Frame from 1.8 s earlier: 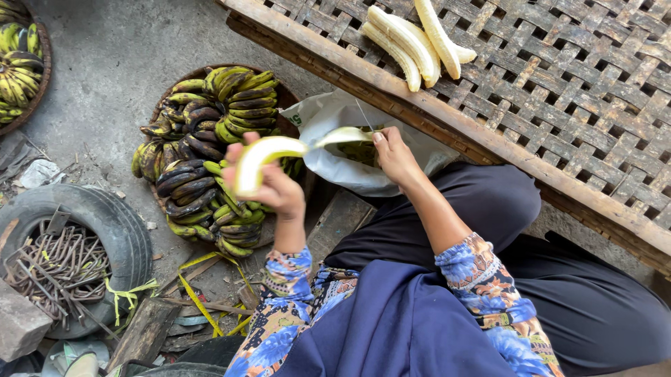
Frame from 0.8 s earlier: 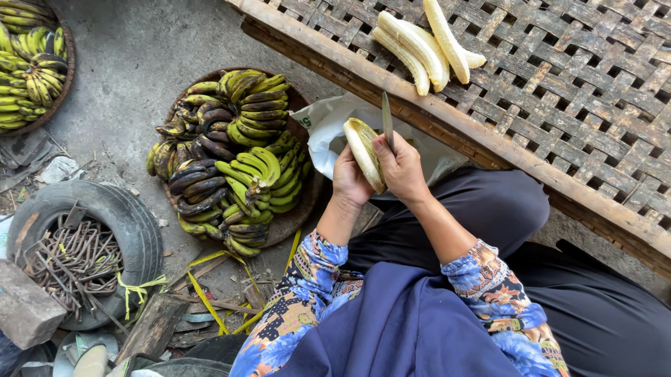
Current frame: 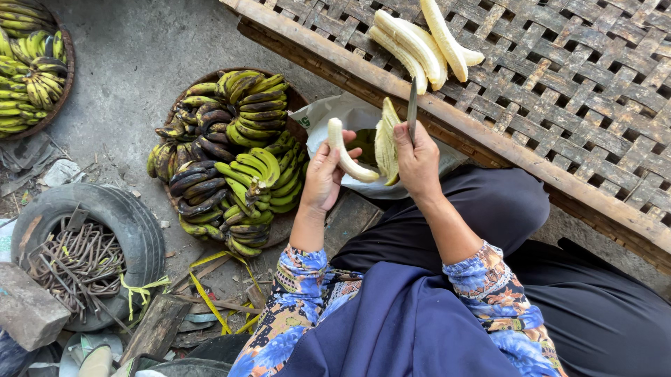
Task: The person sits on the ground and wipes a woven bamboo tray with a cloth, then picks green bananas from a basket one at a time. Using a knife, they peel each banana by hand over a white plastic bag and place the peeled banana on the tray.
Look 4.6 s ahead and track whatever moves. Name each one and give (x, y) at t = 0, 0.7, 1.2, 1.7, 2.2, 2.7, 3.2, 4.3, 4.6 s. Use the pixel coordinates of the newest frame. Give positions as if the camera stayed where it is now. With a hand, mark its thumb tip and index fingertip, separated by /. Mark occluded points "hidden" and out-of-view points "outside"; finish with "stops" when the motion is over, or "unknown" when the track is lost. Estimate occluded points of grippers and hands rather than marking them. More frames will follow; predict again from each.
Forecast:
kitchen knife: (412, 113) (419, 92) (491, 29) (481, 43) (357, 148) (351, 147) (346, 146) (358, 139) (359, 142)
banana: (344, 157) (370, 110) (428, 30) stops
banana: hidden hidden (264, 158) (259, 143) (331, 140) (342, 153) (348, 149) (334, 153) (350, 149)
left hand: (336, 149)/(345, 133) (343, 110)/(356, 96) (290, 170)/(278, 148) (269, 152)/(247, 134) (343, 153)/(335, 134) (360, 157)/(339, 134) (361, 156)/(343, 139) (318, 145)/(329, 130) (339, 145)/(356, 129)
right hand: (396, 129)/(394, 136) (388, 124)/(388, 109) (463, 43)/(476, 20) (445, 69)/(463, 39) (366, 159)/(360, 120) (362, 159)/(357, 127) (357, 158)/(365, 137) (355, 149)/(365, 133) (355, 145)/(364, 137)

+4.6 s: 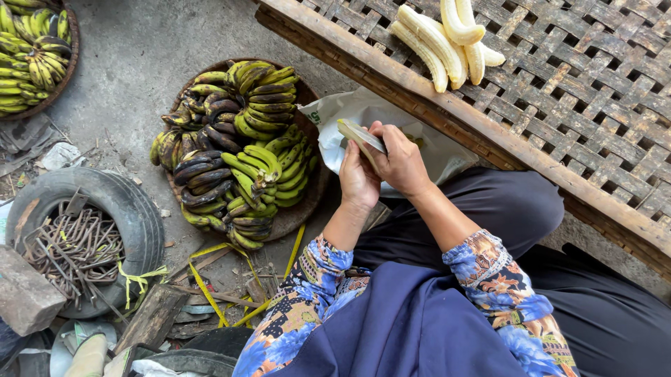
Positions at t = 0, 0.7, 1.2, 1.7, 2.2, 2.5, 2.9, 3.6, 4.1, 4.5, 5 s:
kitchen knife: (369, 139) (376, 139) (397, 114) (393, 115) (386, 113) (499, 100) (501, 107) (477, 106) (458, 111) (412, 127) (359, 145)
banana: (363, 146) (364, 148) (366, 160) (371, 163) (336, 143) (375, 92) (442, 26) stops
banana: hidden hidden hidden hidden hidden hidden hidden (260, 153) (258, 154) (309, 132) (340, 145)
left hand: (348, 141)/(365, 126) (343, 141)/(363, 125) (355, 158)/(358, 126) (363, 154)/(364, 128) (335, 141)/(342, 116) (375, 81)/(371, 59) (349, 96)/(345, 79) (279, 165)/(273, 147) (268, 171)/(253, 148) (290, 155)/(293, 140) (347, 169)/(331, 146)
right hand: (366, 142)/(375, 134) (371, 145)/(375, 142) (383, 135)/(379, 140) (382, 135)/(377, 142) (388, 129)/(395, 125) (478, 100)/(462, 96) (478, 103)/(472, 101) (452, 106)/(448, 108) (429, 117)/(427, 116) (383, 140)/(376, 130) (369, 156)/(366, 127)

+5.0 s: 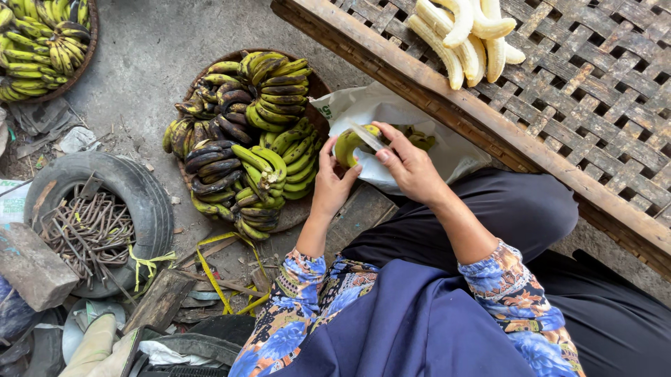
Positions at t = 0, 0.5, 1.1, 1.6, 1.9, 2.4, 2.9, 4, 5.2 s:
kitchen knife: (371, 140) (366, 147) (363, 148) (386, 115) (393, 121) (369, 142) (368, 152) (395, 121) (398, 113)
banana: (351, 139) (368, 150) (371, 152) (342, 159) (292, 143) (362, 141) (365, 132) (377, 150) (345, 151)
left hand: (358, 164)/(342, 141) (370, 156)/(351, 129) (373, 161)/(355, 134) (353, 154)/(334, 143) (288, 157)/(260, 142) (347, 145)/(363, 136) (355, 138)/(369, 131) (355, 138)/(363, 128) (332, 139)/(346, 122)
right hand: (381, 151)/(379, 122) (375, 159)/(374, 127) (371, 159)/(377, 134) (393, 132)/(390, 135) (397, 131)/(402, 135) (363, 153)/(374, 136) (366, 157)/(375, 135) (380, 137)/(385, 138) (397, 125)/(410, 112)

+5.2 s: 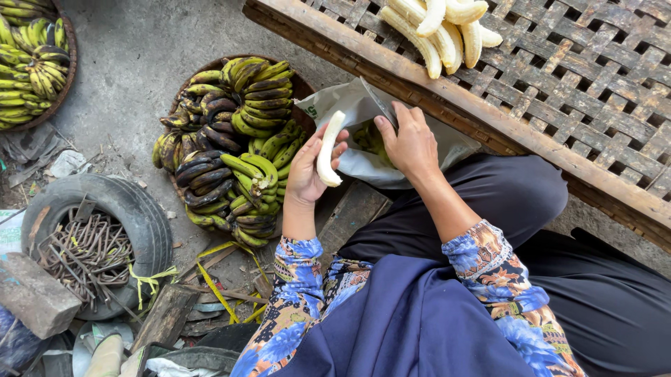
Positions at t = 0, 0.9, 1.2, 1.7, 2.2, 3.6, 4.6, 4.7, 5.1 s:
kitchen knife: (382, 107) (456, 97) (446, 97) (435, 106) (366, 136) (369, 117) (355, 151) (354, 149) (375, 120)
banana: (328, 150) (401, 22) stops
banana: hidden hidden (258, 161) (255, 151) (343, 137) (355, 149) (347, 129) (345, 128) (351, 145)
left hand: (318, 139)/(331, 120) (302, 146)/(287, 136) (284, 170)/(275, 159) (263, 161)/(250, 149) (330, 164)/(339, 145) (362, 158)/(349, 141) (330, 132)/(356, 118) (331, 129)/(354, 115) (339, 133)/(353, 119)
right hand: (381, 119)/(393, 105) (427, 102)/(428, 99) (419, 105)/(419, 102) (410, 114)/(410, 110) (373, 147)/(371, 112) (378, 131)/(380, 129) (354, 166)/(363, 139) (354, 159)/(362, 141) (365, 137)/(370, 139)

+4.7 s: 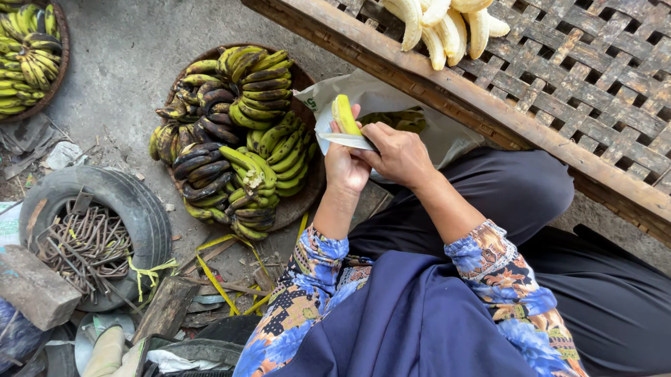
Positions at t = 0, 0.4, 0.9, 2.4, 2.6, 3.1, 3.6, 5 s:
kitchen knife: (354, 141) (376, 111) (376, 114) (403, 96) (406, 91) (486, 89) (478, 88) (468, 97)
banana: (346, 119) (352, 137) (366, 141) (333, 113) (323, 66) outside stops
bunch of green bananas: (251, 171) (251, 171) (251, 171) (251, 171) (251, 171) (251, 171) (248, 169) (240, 137)
left hand: (331, 120)/(355, 105) (340, 124)/(353, 110) (360, 139)/(359, 116) (323, 105)/(345, 90) (320, 63)/(328, 47) (392, 45)/(391, 20) (263, 176)/(231, 180) (274, 132)/(260, 128)
right hand: (355, 151)/(363, 133) (366, 129)/(371, 131) (368, 128)/(377, 130) (394, 111)/(400, 113) (396, 112)/(407, 107) (453, 88)/(457, 85) (448, 89)/(451, 87) (435, 103)/(438, 100)

